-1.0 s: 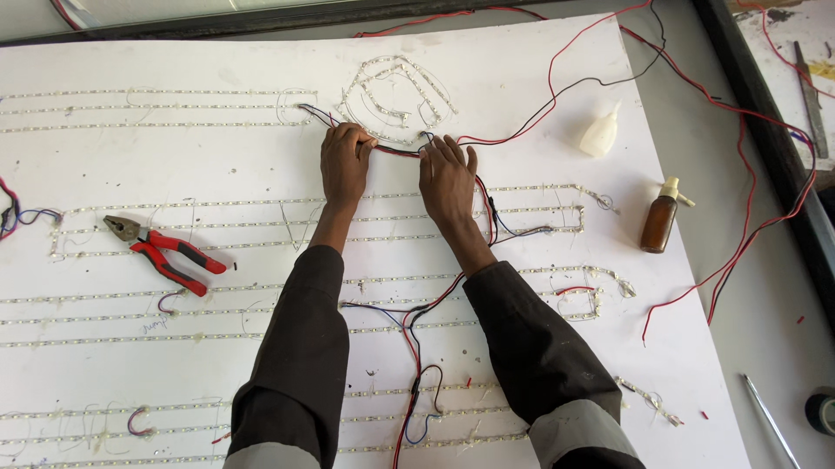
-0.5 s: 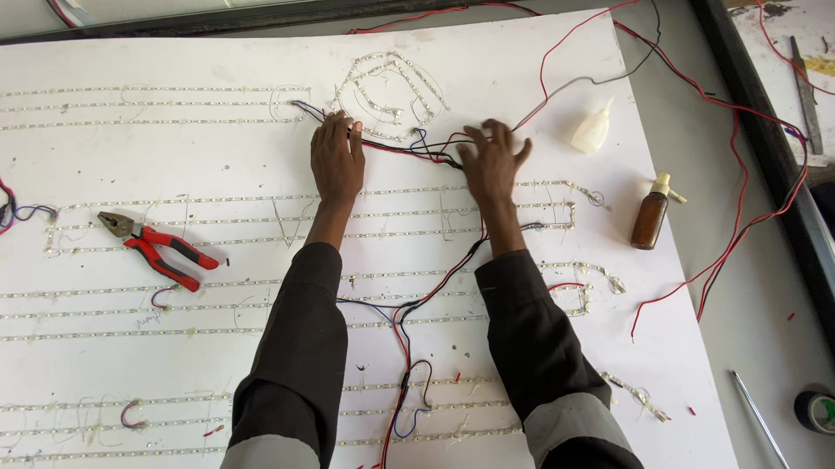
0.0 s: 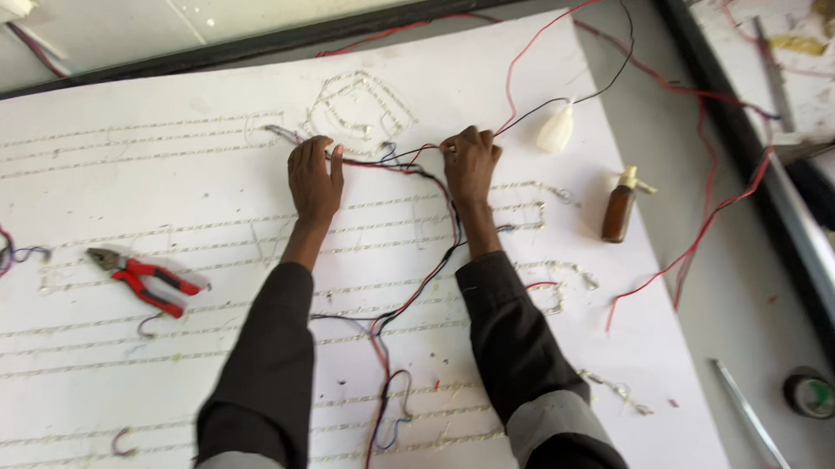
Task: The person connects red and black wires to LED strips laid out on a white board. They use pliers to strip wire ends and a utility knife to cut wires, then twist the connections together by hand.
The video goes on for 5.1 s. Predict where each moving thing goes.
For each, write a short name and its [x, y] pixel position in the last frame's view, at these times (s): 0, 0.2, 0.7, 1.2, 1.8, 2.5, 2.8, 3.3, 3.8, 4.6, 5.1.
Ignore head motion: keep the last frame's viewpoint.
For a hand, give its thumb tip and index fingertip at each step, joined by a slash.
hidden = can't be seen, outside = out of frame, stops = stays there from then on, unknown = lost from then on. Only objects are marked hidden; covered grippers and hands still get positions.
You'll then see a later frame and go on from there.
red and black pliers: [140, 279] [140, 279] [140, 279] [140, 279] [140, 279] [140, 279] [140, 279] [111, 262] [243, 392] [734, 386] [746, 360]
long red and black wire pair: [511, 120] [507, 119] [501, 113] [497, 109] [495, 106] [490, 100] [509, 84] [488, 137] stops
left hand: [349, 138]/[337, 136] [410, 156]/[405, 138] [417, 168]/[419, 151] [419, 164]/[424, 151] [450, 144]/[435, 155] [450, 150]/[432, 147] [465, 238]/[461, 201] [205, 250]/[143, 232] [279, 386]/[237, 403] outside outside
right hand: [434, 147]/[439, 146] [431, 143]/[433, 145] [483, 111]/[514, 118] [497, 105]/[503, 82] [473, 118]/[492, 86] [463, 119]/[465, 113] [481, 90]/[502, 86] [432, 234]/[432, 217] outside [722, 412]/[734, 383] outside/[526, 459]

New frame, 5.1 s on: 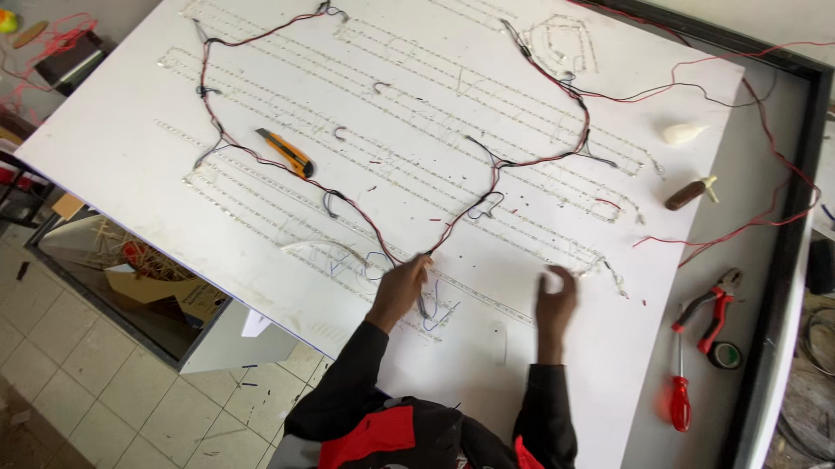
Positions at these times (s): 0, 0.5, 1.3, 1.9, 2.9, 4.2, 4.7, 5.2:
orange utility knife: [287, 152] [288, 152] [362, 272] [487, 332] [678, 332] hidden hidden [673, 355]
white glue bottle: [681, 133] [681, 133] [681, 133] [681, 133] [681, 133] [713, 134] [739, 156] [739, 156]
long white paper strip: [322, 245] [322, 245] [354, 304] [479, 399] hidden hidden hidden [651, 330]
left hand: [428, 278]/[435, 266] [315, 163]/[295, 147] [356, 288]/[368, 297] [480, 368]/[487, 353] [414, 275]/[421, 269] [493, 328]/[497, 328] [496, 325]/[504, 326] [515, 281]/[521, 253]
right hand: [543, 273]/[553, 263] [391, 284]/[391, 277] [406, 309]/[405, 307] [483, 328]/[473, 338] [663, 336]/[696, 333] [677, 141]/[701, 139] [682, 141]/[723, 151] [504, 289]/[497, 267]

